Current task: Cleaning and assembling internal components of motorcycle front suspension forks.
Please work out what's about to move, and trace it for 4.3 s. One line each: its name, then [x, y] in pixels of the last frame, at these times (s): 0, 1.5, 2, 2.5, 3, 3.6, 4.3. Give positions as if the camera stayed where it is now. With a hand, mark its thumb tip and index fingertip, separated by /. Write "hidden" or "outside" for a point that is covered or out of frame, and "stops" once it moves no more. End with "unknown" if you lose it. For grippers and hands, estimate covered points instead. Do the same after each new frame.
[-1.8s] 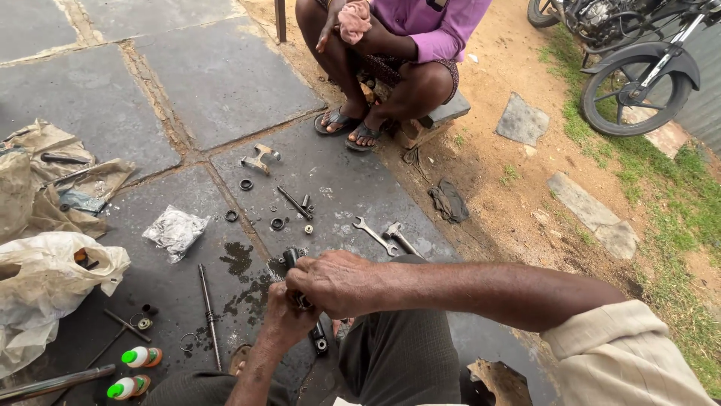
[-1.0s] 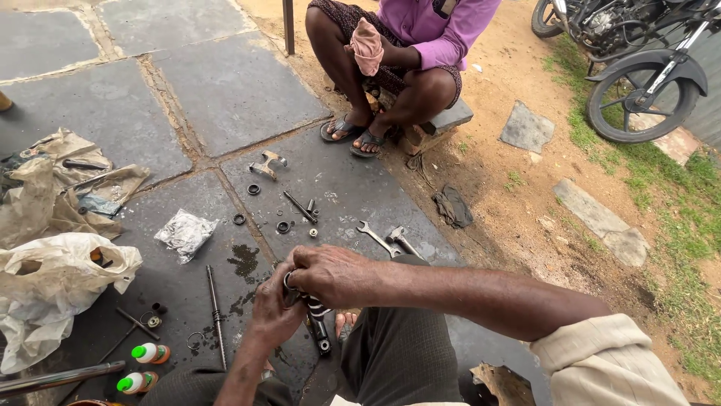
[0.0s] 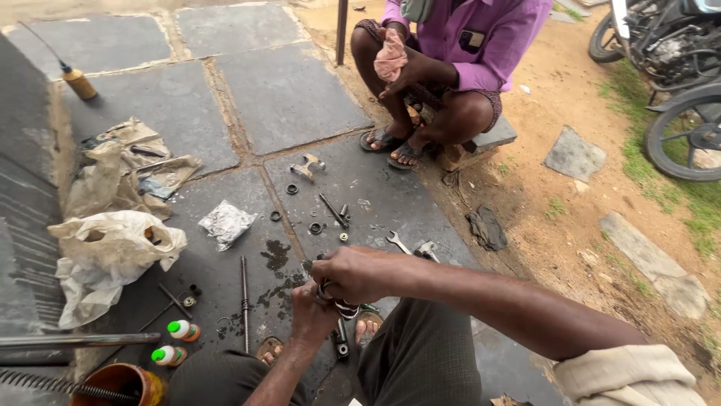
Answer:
chrome fork tube: [324, 291] [290, 341] [298, 339] [333, 322] [353, 320] [338, 307] [320, 291]
navy and white striped cloth: [345, 308] hidden [376, 332] [372, 330] [369, 329] hidden hidden
left hand: [346, 290]/[335, 290] [335, 358]/[349, 327] [363, 307]/[352, 300] [354, 355]/[355, 329] [377, 335]/[372, 318] [346, 357]/[354, 337] [343, 287]/[332, 288]
right hand: [325, 293]/[325, 281] [328, 328]/[325, 324] [342, 304]/[348, 299] [353, 336]/[342, 320] [354, 329]/[360, 317] [331, 350]/[326, 337] [325, 296]/[332, 288]

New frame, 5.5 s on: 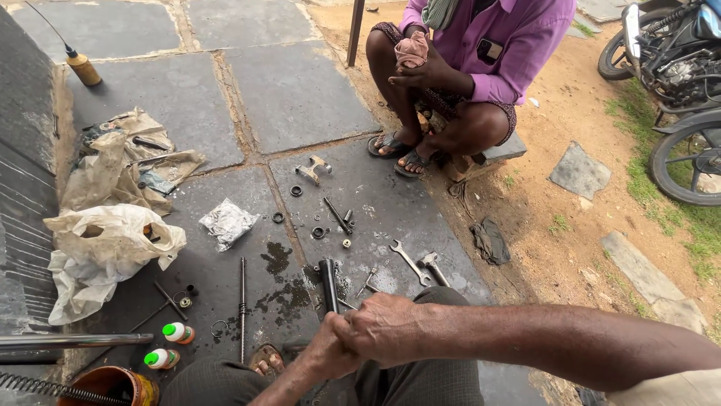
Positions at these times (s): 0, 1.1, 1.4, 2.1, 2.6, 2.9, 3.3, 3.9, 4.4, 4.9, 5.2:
chrome fork tube: hidden hidden [307, 342] [342, 357] [319, 349] [306, 345] [308, 343] [304, 344] [301, 340] [304, 338] [311, 338]
navy and white striped cloth: hidden hidden hidden [349, 361] [352, 352] [354, 347] [355, 341] [360, 349] [355, 308] [361, 318] [367, 307]
left hand: [369, 350]/[366, 349] [373, 377]/[366, 360] [366, 320]/[357, 328] [372, 377]/[371, 362] [361, 371]/[354, 353] [367, 371]/[364, 370] [360, 331]/[354, 327] [372, 361]/[367, 351] [360, 318]/[358, 306] [361, 318]/[356, 312] [374, 314]/[365, 311]
right hand: [366, 342]/[348, 326] [352, 359]/[344, 344] [360, 330]/[352, 314] [354, 356]/[352, 336] [344, 358]/[348, 345] [350, 369]/[361, 362] [371, 344]/[369, 328] [365, 353]/[345, 337] [373, 324]/[346, 300] [382, 314]/[351, 306] [373, 300]/[362, 294]

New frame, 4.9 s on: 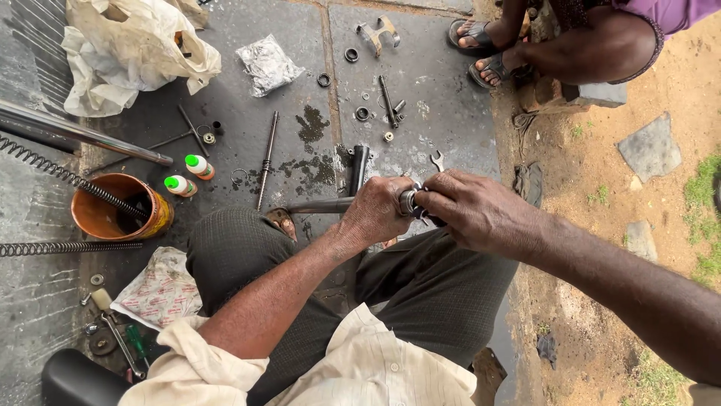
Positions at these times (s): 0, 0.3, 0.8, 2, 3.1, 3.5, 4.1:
chrome fork tube: [342, 204] [350, 206] [327, 221] [343, 209] [348, 210] [351, 205] [371, 199]
navy and white striped cloth: [422, 210] [428, 199] [430, 234] [393, 238] [395, 216] [418, 210] [622, 141]
left hand: [409, 206]/[406, 198] [423, 207]/[417, 201] [432, 245]/[430, 219] [422, 227]/[413, 214] [416, 226]/[416, 219] [423, 210]/[416, 210] [415, 196]/[403, 197]
right hand: [445, 213]/[417, 193] [438, 195]/[429, 185] [443, 227]/[433, 222] [438, 220]/[405, 210] [442, 220]/[417, 214] [433, 201]/[448, 203] [572, 174]/[569, 152]

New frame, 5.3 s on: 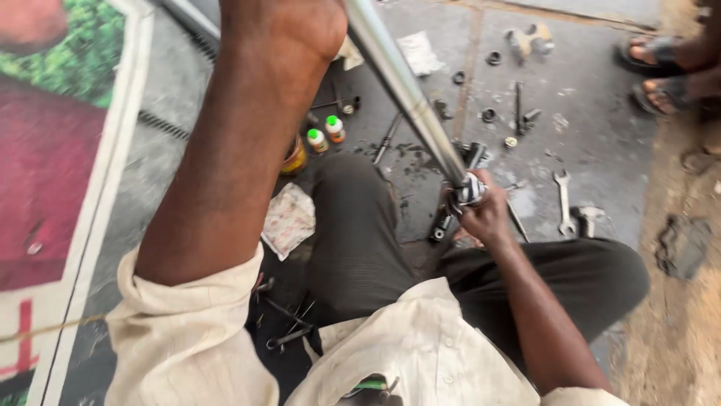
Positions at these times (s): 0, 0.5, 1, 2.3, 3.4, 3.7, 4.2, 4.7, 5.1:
chrome fork tube: [389, 70] [374, 77] hidden [293, 119] [298, 68] [359, 52] [444, 51] [516, 141] [473, 163]
navy and white striped cloth: [467, 193] [431, 158] [503, 170] [549, 261] [502, 218] [453, 205] [443, 164] [480, 199] [541, 231]
right hand: [459, 201]/[458, 183] [404, 158]/[422, 144] [515, 145]/[492, 140] [527, 243]/[524, 208] [503, 202]/[491, 188] [462, 203]/[478, 155] [426, 173]/[439, 149] [482, 176]/[492, 161] [532, 230]/[558, 202]

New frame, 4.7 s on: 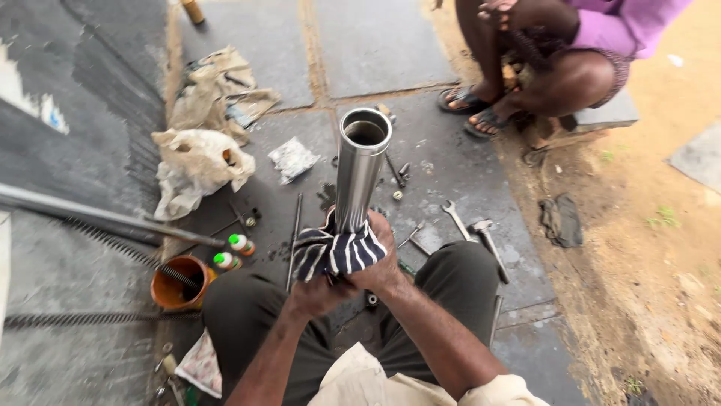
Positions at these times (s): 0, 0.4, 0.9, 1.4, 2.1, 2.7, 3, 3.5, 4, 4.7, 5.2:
chrome fork tube: [354, 197] [350, 223] [356, 239] hidden hidden hidden [325, 221] [203, 184] [185, 232] [180, 234] [157, 182]
navy and white striped cloth: [336, 253] [357, 259] [366, 250] [336, 260] [358, 263] [378, 247] [466, 213] [355, 274] [336, 276] [350, 278] [358, 237]
left hand: [359, 283]/[346, 253] [390, 267]/[388, 246] [355, 265]/[362, 253] [331, 242]/[350, 243] [358, 263]/[349, 249] [381, 242]/[371, 230] [347, 213]/[348, 211] [178, 144]/[207, 153] outside/[98, 209] [96, 198]/[140, 183] [150, 149]/[172, 156]
right hand: [329, 235]/[330, 221] [349, 262]/[360, 234] [351, 255]/[350, 232] [324, 249]/[333, 228] [360, 266]/[335, 246] [368, 253]/[376, 226] [440, 222]/[440, 204] [356, 269]/[356, 245] [337, 268]/[330, 238] [351, 273]/[353, 258] [375, 231]/[359, 210]

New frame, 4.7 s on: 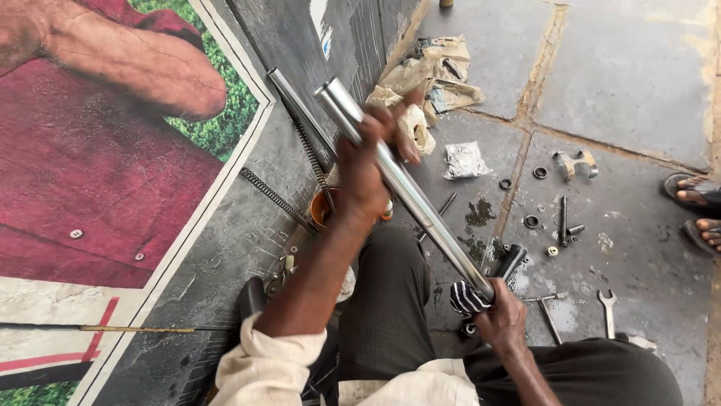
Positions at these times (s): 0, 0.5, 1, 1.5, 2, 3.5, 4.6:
chrome fork tube: [400, 183] [383, 128] [254, 163] [209, 222] [194, 252] [191, 340] [189, 338]
navy and white striped cloth: [469, 298] [495, 266] [529, 265] [526, 259] [515, 257] stops
left hand: [369, 125]/[395, 128] [396, 100]/[405, 113] [256, 138]/[258, 143] [247, 207]/[247, 212] [223, 228]/[224, 234] [211, 317]/[211, 324] [210, 338]/[202, 338]
right hand: [472, 294]/[483, 283] [516, 271]/[512, 242] [548, 267]/[541, 249] [539, 259]/[534, 245] [532, 258]/[525, 244] [525, 249]/[520, 238] [530, 252]/[526, 240]

